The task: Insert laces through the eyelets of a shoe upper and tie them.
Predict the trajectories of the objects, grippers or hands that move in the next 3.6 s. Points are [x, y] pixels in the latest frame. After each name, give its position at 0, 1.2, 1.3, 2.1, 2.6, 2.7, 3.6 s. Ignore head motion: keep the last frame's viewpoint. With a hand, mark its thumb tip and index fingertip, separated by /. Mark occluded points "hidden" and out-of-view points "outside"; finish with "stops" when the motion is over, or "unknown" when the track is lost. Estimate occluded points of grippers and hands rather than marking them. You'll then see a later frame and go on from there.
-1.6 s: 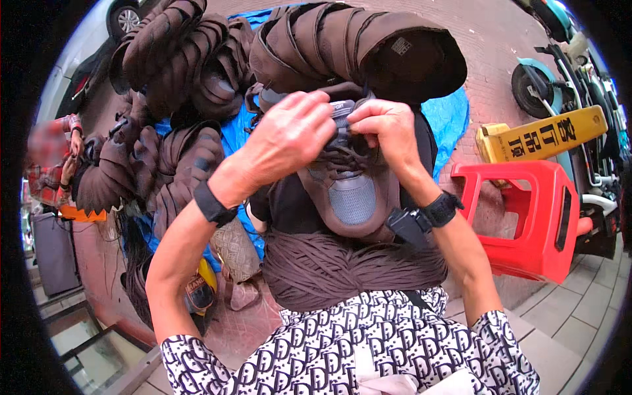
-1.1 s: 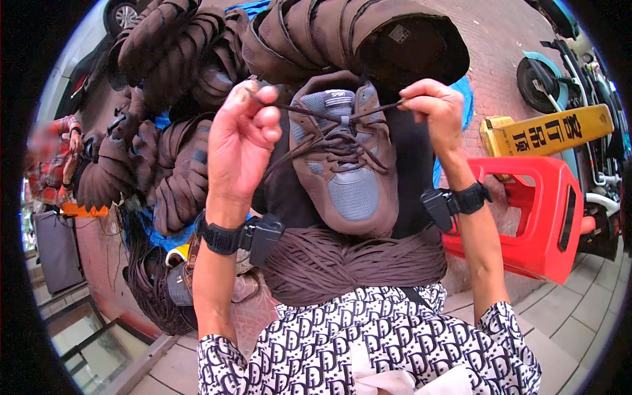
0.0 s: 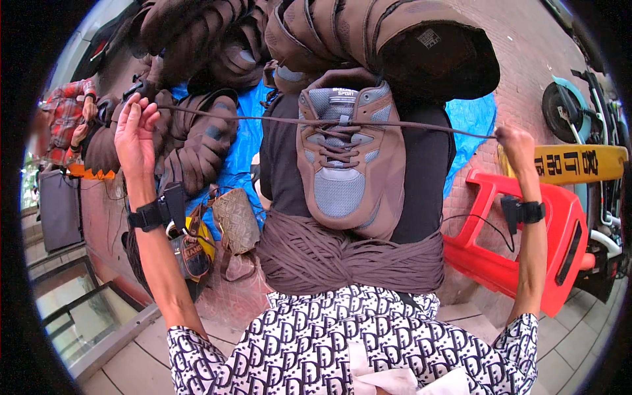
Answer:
left hand: [137, 105]/[143, 93] [321, 133]/[326, 127] [319, 133]/[324, 127] [157, 123]/[160, 113] [293, 95]/[299, 90] [298, 95]/[305, 89] [139, 127]/[145, 119]
right hand: [499, 136]/[497, 130] [444, 117]/[444, 120] [444, 116]/[444, 120] [516, 144]/[524, 146] [472, 131]/[464, 110] [434, 129]/[419, 107] [522, 137]/[514, 127]

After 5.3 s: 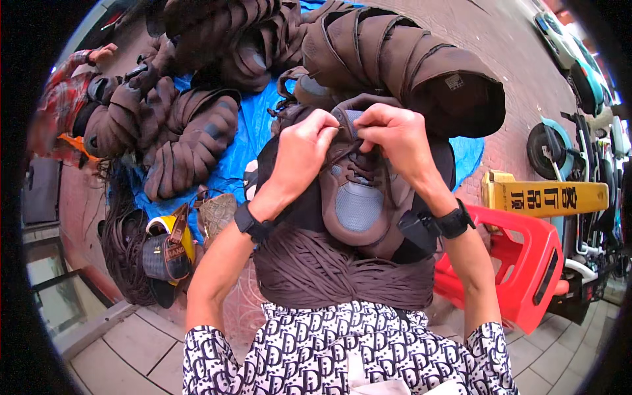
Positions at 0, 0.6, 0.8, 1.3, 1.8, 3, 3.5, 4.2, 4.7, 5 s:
dark brown shoelace: [355, 160] [358, 164] [362, 169] [359, 168] [347, 159] [348, 163] [335, 170] [319, 169] [309, 167] [311, 164]
left hand: [329, 127]/[331, 124] [331, 134]/[331, 130] [336, 143]/[343, 126] [327, 143]/[326, 134] [312, 135]/[320, 124] [320, 136]/[328, 110] [323, 130]/[339, 109] [319, 136]/[318, 128] [313, 135]/[312, 131] [304, 133]/[304, 131]
right hand: [365, 134]/[361, 129] [358, 136]/[355, 132] [361, 142]/[357, 137] [380, 157]/[376, 147] [387, 152]/[388, 141] [362, 151]/[362, 144] [341, 165]/[341, 157] [329, 171]/[327, 172] [322, 167]/[321, 169] [327, 171]/[327, 168]

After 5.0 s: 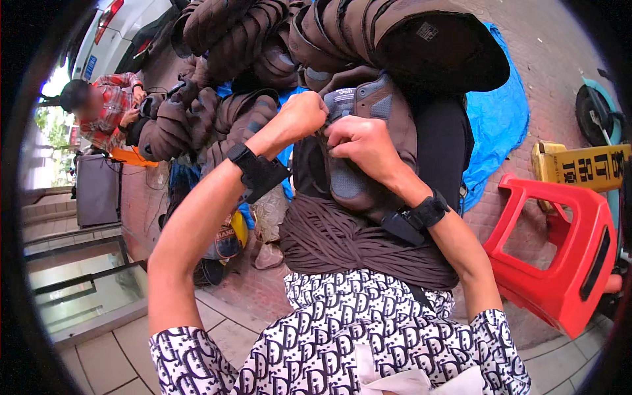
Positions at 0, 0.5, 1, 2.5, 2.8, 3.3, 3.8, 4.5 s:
brown and grey shoe upper: [367, 146] [354, 145] [356, 143] [368, 154] [372, 151] [367, 150] stops
dark brown shoelace: [326, 143] [342, 132] [343, 132] [370, 139] [366, 136] [359, 139] [355, 128] [358, 129]
left hand: [318, 115]/[320, 114] [313, 114]/[314, 113] [311, 115]/[312, 112] [373, 98]/[377, 94] [373, 101]/[393, 94] [357, 106]/[369, 108] [348, 76]/[355, 73] [353, 89]/[357, 77]
right hand: [336, 147]/[335, 143] [371, 128]/[370, 122] [371, 128]/[371, 121] [395, 106]/[396, 109] [398, 109]/[398, 101] [388, 113]/[389, 94] [360, 95]/[358, 89] [354, 91]/[351, 90]

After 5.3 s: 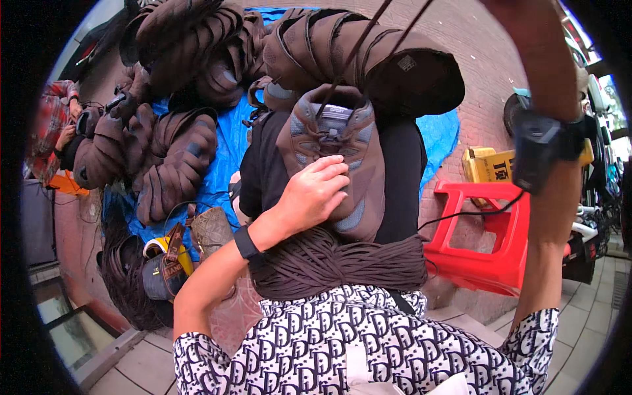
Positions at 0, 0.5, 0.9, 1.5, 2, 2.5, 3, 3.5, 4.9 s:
brown and grey shoe upper: [336, 158] [337, 160] [344, 171] [347, 172] [341, 173] [335, 169] [330, 171] [331, 173] [347, 164]
dark brown shoelace: [334, 122] [341, 97] [375, 134] [352, 130] [344, 133] [342, 118] [315, 131] [325, 152] [359, 151]
left hand: [340, 193]/[345, 181] [349, 103]/[347, 126] [369, 140]/[372, 157] [354, 118]/[362, 98] [343, 130]/[351, 123] [328, 127]/[329, 120] [292, 99]/[299, 104] [302, 90]/[316, 105] outside

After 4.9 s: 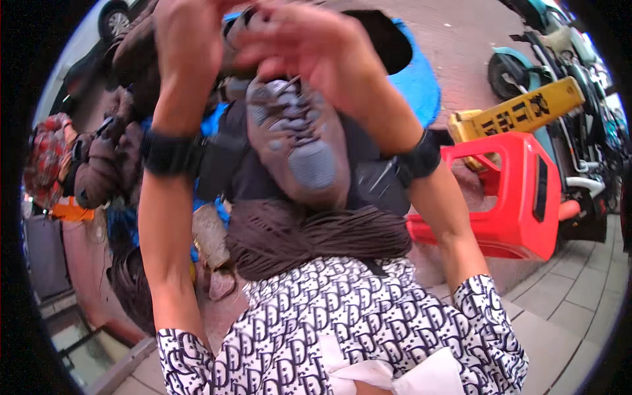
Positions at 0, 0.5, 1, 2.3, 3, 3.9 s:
brown and grey shoe upper: [298, 133] [298, 133] [298, 130] [309, 37] hidden [342, 40]
left hand: outside [395, 158]/[395, 153] [273, 127]/[284, 128] [262, 34]/[272, 8] [279, 187]/[284, 178] [336, 197]/[335, 212]
right hand: [293, 25]/[264, 13] [318, 52]/[312, 26] [315, 171]/[323, 110] [333, 27]/[327, 4] [366, 201]/[362, 192] [513, 67]/[509, 60]

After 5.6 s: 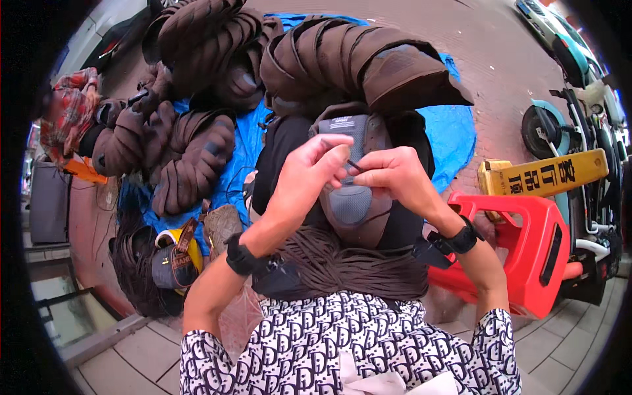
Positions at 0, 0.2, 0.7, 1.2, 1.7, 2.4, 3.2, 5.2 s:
dark brown shoelace: [354, 166] [351, 178] [356, 178] [378, 179] [361, 175] [352, 179] [346, 179] [312, 167]
left hand: [340, 156]/[350, 149] [339, 152]/[350, 153] [348, 168]/[358, 167] [329, 199]/[332, 207] [335, 181]/[345, 179] [335, 184]/[345, 182] [323, 180]/[337, 176] [47, 170]/[51, 158]
right hand: [361, 173]/[356, 171] [362, 191]/[359, 186] [359, 178]/[355, 175] [381, 183]/[379, 177] [367, 177]/[370, 171] [359, 181]/[362, 175] [353, 181]/[356, 175] [402, 193]/[408, 188]

